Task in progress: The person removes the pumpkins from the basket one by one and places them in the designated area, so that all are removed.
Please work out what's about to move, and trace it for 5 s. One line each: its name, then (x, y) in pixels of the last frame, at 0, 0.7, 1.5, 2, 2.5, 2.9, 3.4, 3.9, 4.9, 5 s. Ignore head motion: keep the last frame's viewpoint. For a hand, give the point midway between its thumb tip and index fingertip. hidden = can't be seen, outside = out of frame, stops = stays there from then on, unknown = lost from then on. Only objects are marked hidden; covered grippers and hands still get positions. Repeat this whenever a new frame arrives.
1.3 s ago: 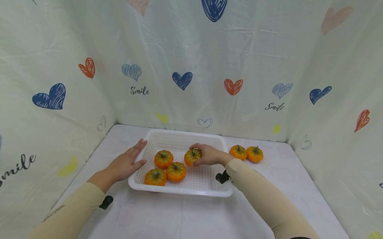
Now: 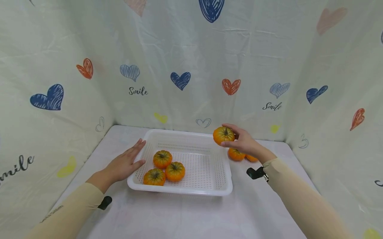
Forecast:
small orange pumpkin: (224, 136) (247, 144) (270, 152) (272, 156) (271, 158) stops
right hand: (220, 135) (246, 141) (270, 150) (273, 155) (272, 157) (272, 157) (274, 157) stops

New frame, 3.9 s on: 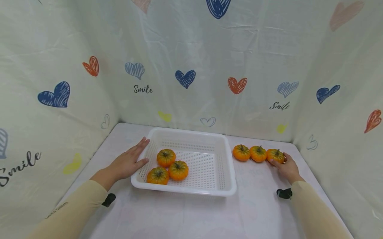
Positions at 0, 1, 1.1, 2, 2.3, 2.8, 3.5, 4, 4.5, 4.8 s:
right hand: (280, 158) (281, 159) (282, 159) (255, 118) (227, 112) (189, 129) (178, 155) (176, 165) (175, 169) (176, 169)

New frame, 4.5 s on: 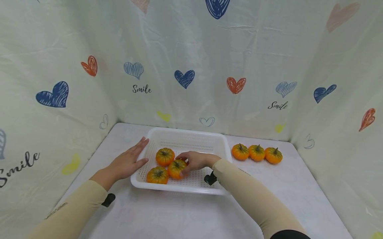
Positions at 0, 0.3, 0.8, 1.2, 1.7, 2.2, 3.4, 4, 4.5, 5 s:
small orange pumpkin: (177, 169) (178, 168) (178, 168) (178, 168) (177, 168) (178, 164) (204, 135) (230, 137) (241, 147) (245, 158)
right hand: (175, 169) (175, 168) (176, 170) (176, 169) (176, 169) (177, 165) (204, 136) (229, 138) (242, 147) (246, 159)

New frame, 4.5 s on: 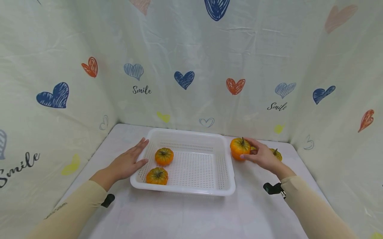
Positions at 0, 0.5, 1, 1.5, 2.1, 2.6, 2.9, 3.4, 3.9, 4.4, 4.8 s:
small orange pumpkin: (241, 148) (245, 159) (246, 166) stops
right hand: (241, 148) (246, 160) (247, 167) (246, 169) (246, 169) (247, 169) (249, 168) (255, 156) (238, 135) (209, 124) (186, 127)

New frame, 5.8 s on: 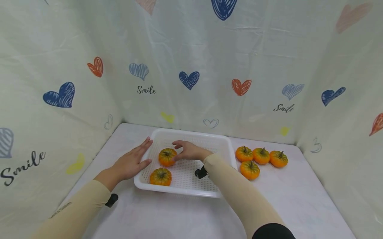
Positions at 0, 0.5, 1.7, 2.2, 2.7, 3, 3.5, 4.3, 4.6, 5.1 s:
small orange pumpkin: (168, 157) (168, 157) (167, 158) (168, 156) (172, 146) (180, 140) (201, 137) (236, 145) (246, 150) (256, 155)
right hand: (169, 153) (167, 156) (164, 159) (164, 157) (169, 147) (177, 141) (199, 138) (235, 148) (246, 151) (256, 156)

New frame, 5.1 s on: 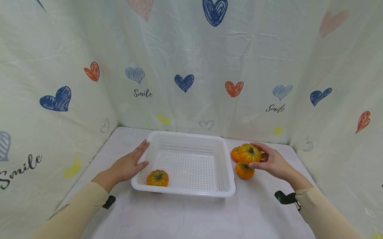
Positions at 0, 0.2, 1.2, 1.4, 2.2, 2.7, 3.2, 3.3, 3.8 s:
small orange pumpkin: (250, 154) (255, 156) (266, 166) (266, 167) (264, 170) stops
right hand: (249, 155) (256, 156) (267, 167) (267, 168) (266, 172) stops

